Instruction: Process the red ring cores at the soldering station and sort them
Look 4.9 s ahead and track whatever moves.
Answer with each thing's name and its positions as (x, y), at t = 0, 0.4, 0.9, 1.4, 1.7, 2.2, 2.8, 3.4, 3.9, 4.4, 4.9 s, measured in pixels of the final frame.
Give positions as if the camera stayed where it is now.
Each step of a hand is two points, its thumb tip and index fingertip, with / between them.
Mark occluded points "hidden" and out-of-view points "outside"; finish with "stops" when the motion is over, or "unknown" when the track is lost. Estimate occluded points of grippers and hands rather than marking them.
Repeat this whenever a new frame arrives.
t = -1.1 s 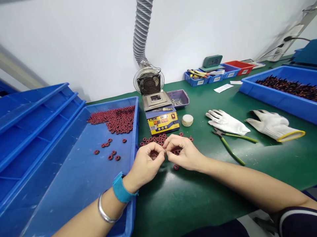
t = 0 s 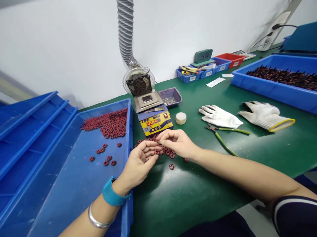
red wire-wound ring core: (158, 151) (159, 151) (157, 154) (150, 150) (129, 141) (122, 146) (123, 149) (124, 153) stops
red wire-wound ring core: hidden hidden hidden hidden hidden hidden (182, 144) (149, 156) (150, 156) (146, 89) (143, 94)
left hand: (162, 156)/(158, 147) (163, 155)/(158, 147) (162, 157)/(159, 147) (155, 153)/(152, 142) (131, 139)/(128, 132) (125, 148)/(124, 144) (153, 151)/(147, 145) (142, 144)/(141, 164) (148, 147)/(146, 154) (164, 160)/(160, 162) (167, 169)/(162, 167)
right hand: (160, 144)/(162, 144) (158, 143)/(162, 147) (163, 138)/(168, 142) (163, 131)/(167, 134) (179, 135)/(181, 135) (198, 149)/(194, 140) (181, 149)/(182, 143) (148, 165)/(150, 155) (148, 166)/(149, 155) (146, 89)/(148, 88) (143, 94)/(144, 87)

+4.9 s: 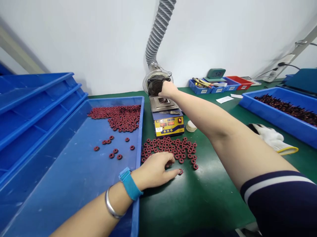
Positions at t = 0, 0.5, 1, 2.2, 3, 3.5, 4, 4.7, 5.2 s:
red wire-wound ring core: (160, 95) (160, 90) (166, 137) (163, 94) (167, 138) (125, 129) hidden hidden hidden
red wire-wound ring core: hidden hidden hidden hidden hidden hidden (195, 165) (172, 145) (173, 150)
left hand: (181, 172)/(174, 169) (180, 170)/(175, 167) (174, 143)/(166, 141) (181, 155)/(173, 152) (175, 144)/(166, 141) (134, 129)/(130, 129) (141, 132)/(133, 132) (179, 156)/(171, 152) (171, 144)/(167, 151)
right hand: (161, 95)/(162, 89) (160, 90)/(162, 87) (166, 142)/(169, 138) (161, 94)/(163, 88) (166, 134)/(169, 130) (199, 150)/(198, 148) (196, 171)/(199, 166) (172, 154)/(174, 144) (171, 156)/(176, 151)

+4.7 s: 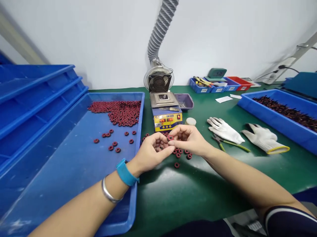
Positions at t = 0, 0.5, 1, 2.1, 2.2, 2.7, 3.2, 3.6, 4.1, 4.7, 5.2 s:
red wire-wound ring core: (170, 139) (170, 145) (174, 104) (166, 90) (166, 89) (167, 93) (169, 90) (169, 93) (169, 93) (172, 105) (173, 108)
left hand: (176, 148)/(168, 145) (168, 136)/(164, 144) (171, 143)/(167, 147) (174, 152)/(170, 153) (173, 152)/(169, 153) (174, 154)/(170, 153) (174, 156)/(170, 155) (174, 157)/(170, 156) (174, 157)/(170, 155) (172, 146)/(167, 145) (173, 147)/(167, 143)
right hand: (169, 147)/(172, 138) (169, 149)/(173, 144) (171, 105)/(174, 105) (165, 90)/(167, 90) (165, 89)/(167, 89) (167, 94)/(168, 94) (169, 90)/(171, 91) (168, 95)/(169, 95) (169, 94)/(170, 94) (170, 105)/(172, 107) (171, 109)/(173, 108)

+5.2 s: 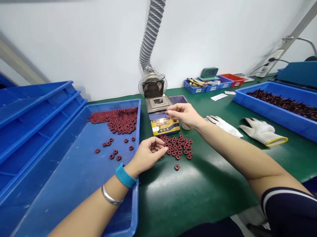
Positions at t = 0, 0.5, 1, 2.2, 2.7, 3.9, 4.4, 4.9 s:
red wire-wound ring core: (167, 111) (165, 98) (165, 109) (169, 145) (166, 144) (155, 139) (121, 145) (121, 146)
left hand: (170, 149)/(165, 146) (171, 151)/(165, 148) (170, 147)/(164, 144) (162, 139)/(159, 141) (167, 151)/(163, 142) (154, 141)/(152, 139) (123, 146)/(121, 146) (144, 136)/(139, 133)
right hand: (165, 113)/(168, 111) (164, 100)/(166, 100) (163, 107)/(166, 108) (169, 144)/(168, 145) (168, 149)/(168, 143) (173, 152)/(171, 144) (198, 136)/(199, 134) (191, 144)/(191, 139)

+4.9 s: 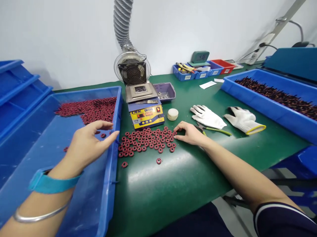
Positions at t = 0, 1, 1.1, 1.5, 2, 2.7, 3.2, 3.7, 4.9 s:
red wire-wound ring core: (174, 134) (160, 154) (163, 152) (161, 154) (161, 149) (156, 156) (151, 114) (134, 79) (118, 128)
left hand: (118, 132)/(113, 128) (150, 148)/(145, 159) (141, 140)/(140, 150) (159, 152)/(153, 160) (156, 146)/(151, 157) (140, 138)/(141, 148) (144, 137)/(143, 145) (154, 151)/(151, 154) (141, 139)/(137, 134)
right hand: (175, 136)/(175, 132) (160, 159)/(162, 155) (162, 157)/(164, 153) (161, 158)/(162, 155) (161, 154)/(164, 153) (157, 161)/(159, 158) (154, 117)/(157, 113) (140, 79)/(141, 75) (131, 124)/(136, 118)

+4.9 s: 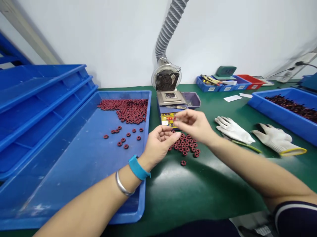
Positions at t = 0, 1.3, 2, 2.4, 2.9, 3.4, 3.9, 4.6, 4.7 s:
red wire-wound ring core: (175, 122) (130, 131) (125, 145) stops
red wire-wound ring core: hidden (198, 151) (184, 91) (162, 114) (166, 128) (175, 100) (170, 89) (162, 118) (163, 118)
left hand: (182, 135)/(174, 132) (131, 134)/(132, 131) (174, 150)/(174, 148) (169, 122)/(161, 132) (148, 110)/(146, 129) (165, 121)/(161, 132) (170, 125)/(164, 130) (150, 115)/(149, 124) (152, 115)/(152, 123)
right hand: (173, 122)/(175, 118) (200, 153)/(199, 151) (181, 94)/(183, 92) (162, 116)/(162, 113) (169, 132)/(167, 131) (173, 102)/(174, 101) (166, 90)/(172, 91) (160, 121)/(164, 122) (160, 120)/(165, 122)

